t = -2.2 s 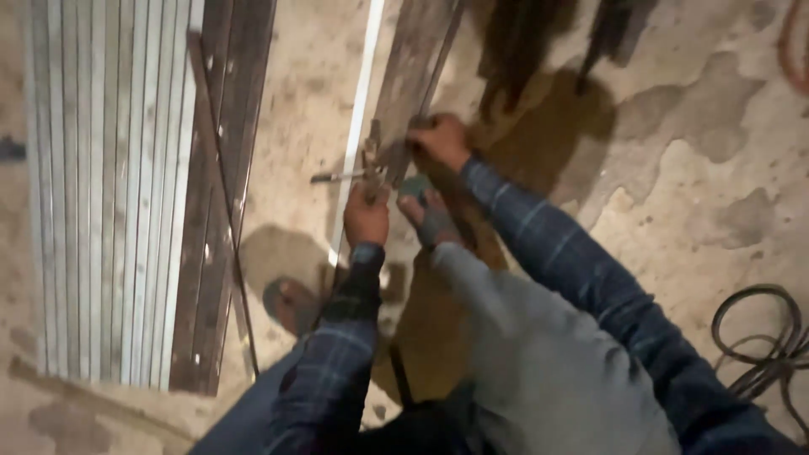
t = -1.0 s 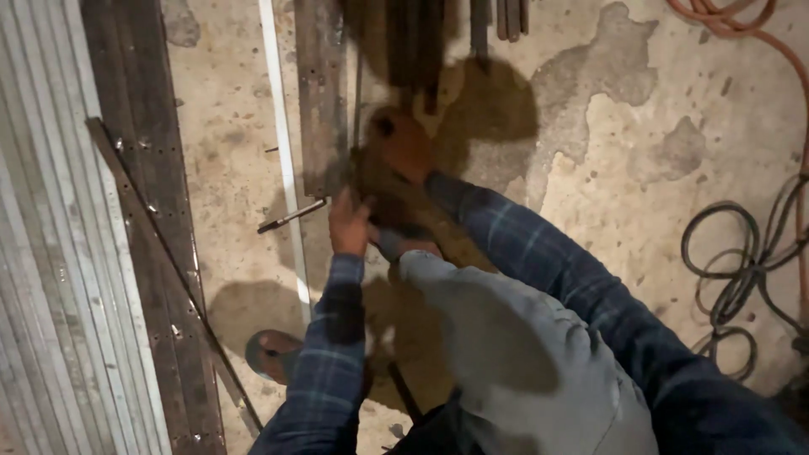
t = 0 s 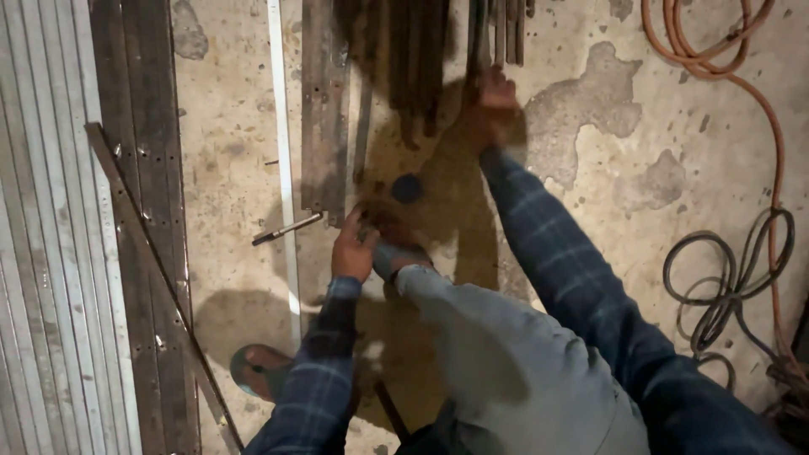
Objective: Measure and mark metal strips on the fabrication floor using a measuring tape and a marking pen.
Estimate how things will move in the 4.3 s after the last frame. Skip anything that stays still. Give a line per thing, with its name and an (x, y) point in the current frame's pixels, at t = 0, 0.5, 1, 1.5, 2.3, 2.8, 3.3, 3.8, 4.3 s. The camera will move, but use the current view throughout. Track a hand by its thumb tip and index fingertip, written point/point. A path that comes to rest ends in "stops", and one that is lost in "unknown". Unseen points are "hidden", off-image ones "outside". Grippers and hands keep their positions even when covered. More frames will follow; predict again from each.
small metal try square: (364, 220) (363, 220) (367, 223) (362, 221) (366, 208) (360, 192) (361, 181) (364, 192) (344, 171)
short dark metal strip: hidden hidden hidden hidden (517, 35) (470, 90) (493, 59) (462, 113) (451, 122)
left hand: (376, 233)/(363, 204) (375, 233)/(359, 206) (378, 233)/(364, 209) (374, 232)/(360, 218) (361, 228)/(357, 208) (369, 212)/(359, 196) (377, 222)/(368, 200) (371, 215)/(367, 197) (346, 200)/(346, 187)
right hand: (476, 92)/(487, 70) (474, 118)/(491, 111) (485, 115)/(484, 112) (500, 87)/(506, 76) (500, 86)/(513, 81) (430, 194)/(426, 160) (470, 150)/(457, 162) (464, 159)/(458, 164) (457, 159)/(448, 165)

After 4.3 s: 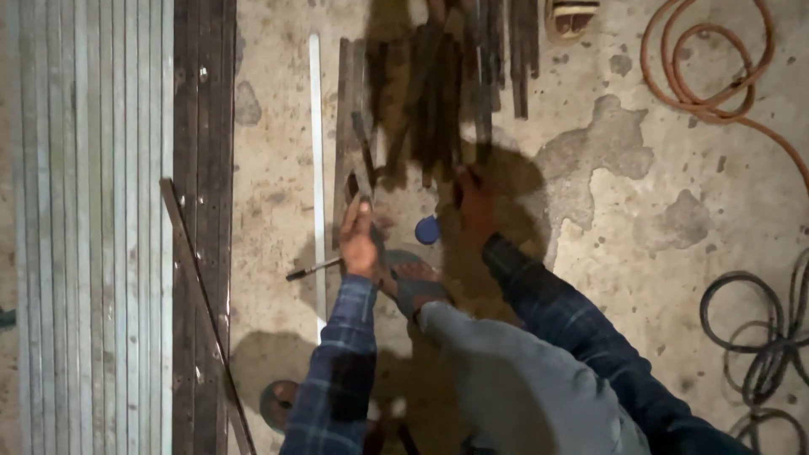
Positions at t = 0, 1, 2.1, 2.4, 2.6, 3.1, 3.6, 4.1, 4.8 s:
small metal try square: (363, 179) (354, 183) (355, 183) (358, 180) (359, 183) (362, 186) (359, 183) (360, 191) (362, 197)
left hand: (363, 204)/(364, 195) (366, 214)/(363, 200) (369, 210)/(357, 193) (372, 210)/(359, 194) (371, 209)/(359, 194) (370, 213)/(362, 198) (369, 214)/(360, 198) (365, 220)/(361, 204) (371, 222)/(364, 211)
right hand: (464, 170)/(456, 176) (481, 93)/(501, 86) (539, 62)/(517, 68) (492, 92)/(510, 79) (483, 103)/(505, 85) (495, 116)/(503, 102) (488, 112)/(508, 100) (504, 121)/(510, 118) (492, 124)/(493, 119)

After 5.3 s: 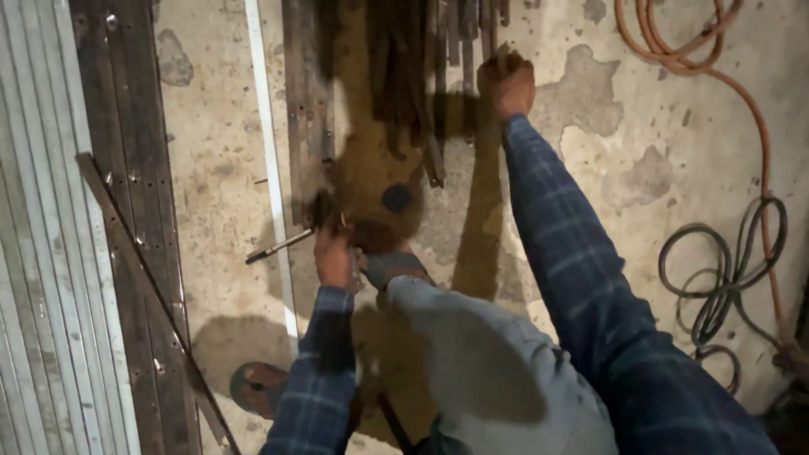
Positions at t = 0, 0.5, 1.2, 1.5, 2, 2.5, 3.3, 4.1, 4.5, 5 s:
small metal try square: (334, 197) (332, 205) (333, 201) (322, 204) (330, 195) (342, 195) (352, 212) (352, 217) (349, 215) hidden
left hand: (346, 229)/(340, 213) (344, 234)/(337, 222) (346, 230)/(334, 213) (344, 227)/(330, 220) (350, 235)/(335, 216) (354, 240)/(352, 225) (379, 242)/(375, 234) (384, 243)/(375, 236) (381, 247)/(382, 235) (383, 244)/(382, 226)
right hand: (492, 70)/(505, 63) (480, 69)/(493, 70) (407, 177)/(413, 155) (386, 197)/(385, 187) (357, 224)/(356, 210) (358, 226)/(354, 215) (356, 204)/(364, 168) (376, 215)/(364, 179) (382, 216)/(364, 181) (403, 224)/(394, 190)

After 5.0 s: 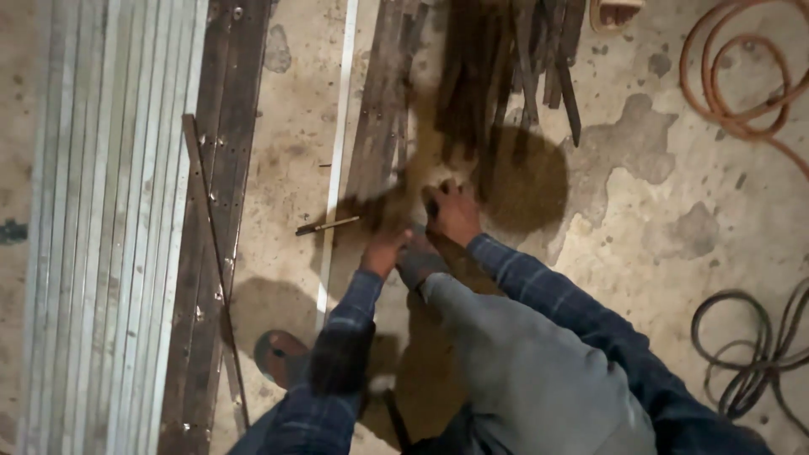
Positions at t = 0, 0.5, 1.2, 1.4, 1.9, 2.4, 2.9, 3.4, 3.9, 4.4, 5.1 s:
blue tape measure: (432, 205) (451, 223) (422, 289) (419, 224) (377, 206) (376, 240) (371, 251) (365, 249) (370, 253) stops
small metal try square: hidden hidden hidden hidden (336, 207) (381, 283) hidden hidden hidden hidden hidden
left hand: (406, 242)/(408, 226) (389, 226)/(389, 215) (366, 209)/(354, 208) (357, 224)/(342, 221) (326, 213)/(327, 206) (369, 281)/(369, 245) (369, 292)/(369, 244) (366, 296)/(368, 242) stops
right hand: (431, 220)/(429, 189) (445, 269)/(427, 236) (417, 348)/(374, 310) (423, 288)/(378, 238) (407, 249)/(347, 241) (410, 287)/(363, 248) (393, 326)/(344, 276) (394, 307)/(330, 273) (393, 324)/(348, 274) (397, 346)/(347, 275) (400, 334)/(353, 273)

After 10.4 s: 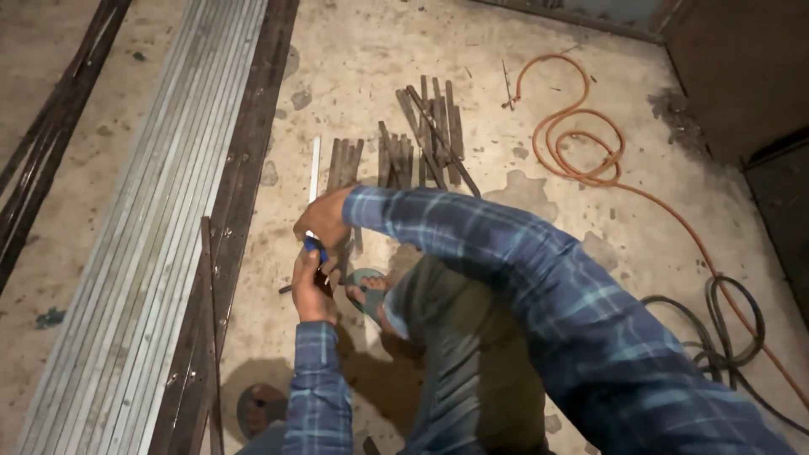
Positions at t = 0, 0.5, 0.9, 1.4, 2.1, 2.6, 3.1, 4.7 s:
blue tape measure: (315, 248) (315, 255) (316, 255) (311, 259) (288, 284) (292, 273) hidden hidden
small metal try square: (329, 278) (330, 283) (330, 282) (324, 283) hidden hidden hidden (269, 241)
left hand: (314, 254)/(312, 242) (312, 258)/(313, 245) (312, 259)/(313, 246) (311, 264)/(310, 251) (268, 271)/(291, 270) (282, 261)/(291, 258) (304, 261)/(305, 259) (268, 249)/(273, 247)
right hand: (331, 273)/(304, 237) (332, 264)/(307, 244) (338, 265)/(310, 245) (332, 270)/(305, 249) (286, 280)/(277, 259) (292, 269)/(279, 245) (300, 267)/(294, 258) unknown

